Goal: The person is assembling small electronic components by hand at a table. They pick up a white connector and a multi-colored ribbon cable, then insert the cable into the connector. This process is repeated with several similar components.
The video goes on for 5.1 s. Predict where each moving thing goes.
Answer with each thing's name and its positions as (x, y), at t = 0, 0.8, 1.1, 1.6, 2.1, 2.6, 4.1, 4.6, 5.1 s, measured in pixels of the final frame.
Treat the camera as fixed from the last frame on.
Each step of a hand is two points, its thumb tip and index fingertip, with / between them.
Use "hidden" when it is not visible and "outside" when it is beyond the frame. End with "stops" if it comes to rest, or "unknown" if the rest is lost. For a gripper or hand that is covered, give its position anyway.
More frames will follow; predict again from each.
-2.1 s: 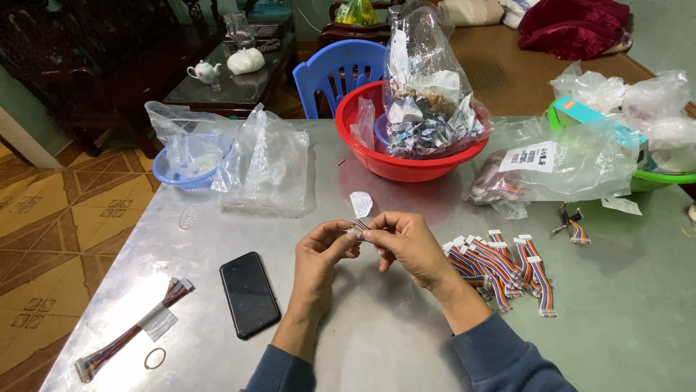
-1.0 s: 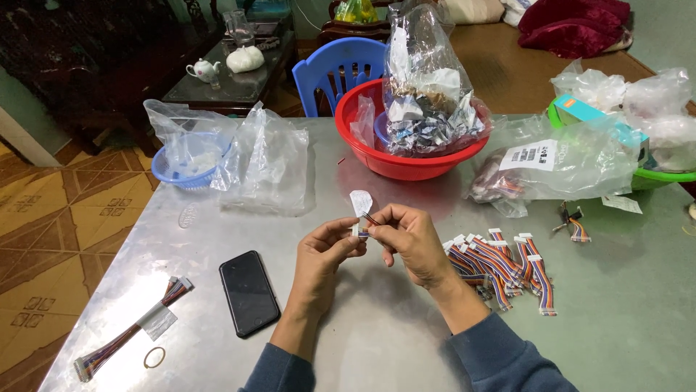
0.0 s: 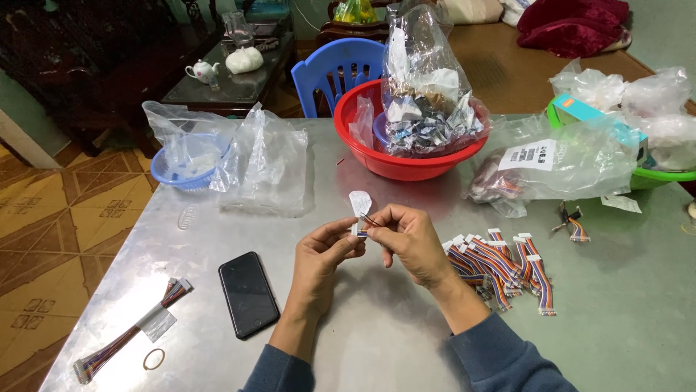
right hand: (367, 233)/(369, 233) (360, 231)/(364, 230) (360, 232)/(363, 231) (361, 233)/(363, 233) (370, 211)/(361, 227) (360, 233)/(358, 233) (369, 232)/(370, 231) stops

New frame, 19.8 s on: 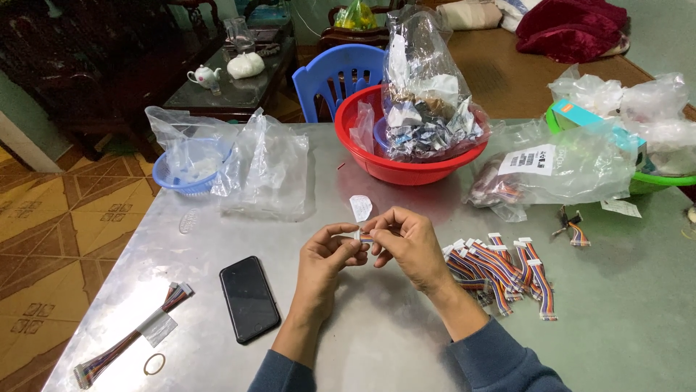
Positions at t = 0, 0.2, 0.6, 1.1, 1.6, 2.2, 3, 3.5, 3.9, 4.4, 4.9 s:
multi-colored ribbon cable with white connector: (367, 238) (367, 238) (366, 238) (366, 238) (364, 239) (361, 237) (365, 240) (368, 248) (363, 258) (369, 260) (363, 270)
left hand: (358, 243)/(356, 226) (358, 243)/(357, 227) (358, 242)/(357, 227) (358, 243)/(357, 227) (357, 242)/(357, 226) (350, 239)/(353, 227) (355, 236)/(360, 234) (364, 249)/(366, 244) (357, 249)/(359, 249) (350, 249)/(363, 251) (355, 260)/(364, 264)
right hand: (370, 233)/(372, 237) (370, 234)/(373, 237) (368, 234)/(371, 237) (368, 236)/(371, 237) (366, 237)/(365, 237) (366, 243)/(364, 244) (370, 247)/(367, 251) (370, 257)/(369, 260) (370, 262)/(368, 266) (372, 263)/(369, 270) (366, 278)/(367, 284)

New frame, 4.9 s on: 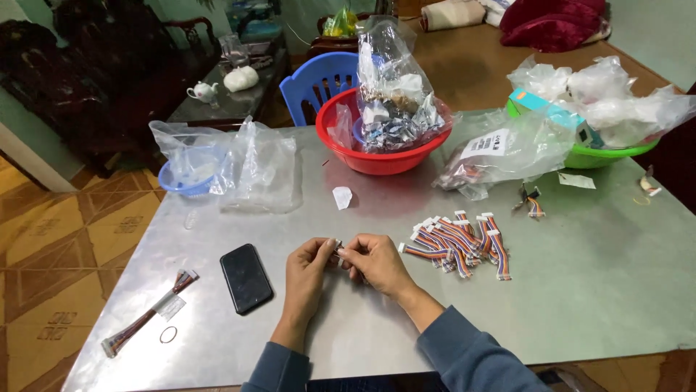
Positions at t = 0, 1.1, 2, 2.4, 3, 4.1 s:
multi-colored ribbon cable with white connector: (339, 249) (350, 262) (350, 257) (350, 255) (349, 259) (348, 263)
left hand: (331, 240)/(340, 244) (336, 239)/(343, 241) (297, 331)/(267, 308) (305, 328)/(272, 298) (342, 248)/(336, 229) (342, 248)/(338, 233)

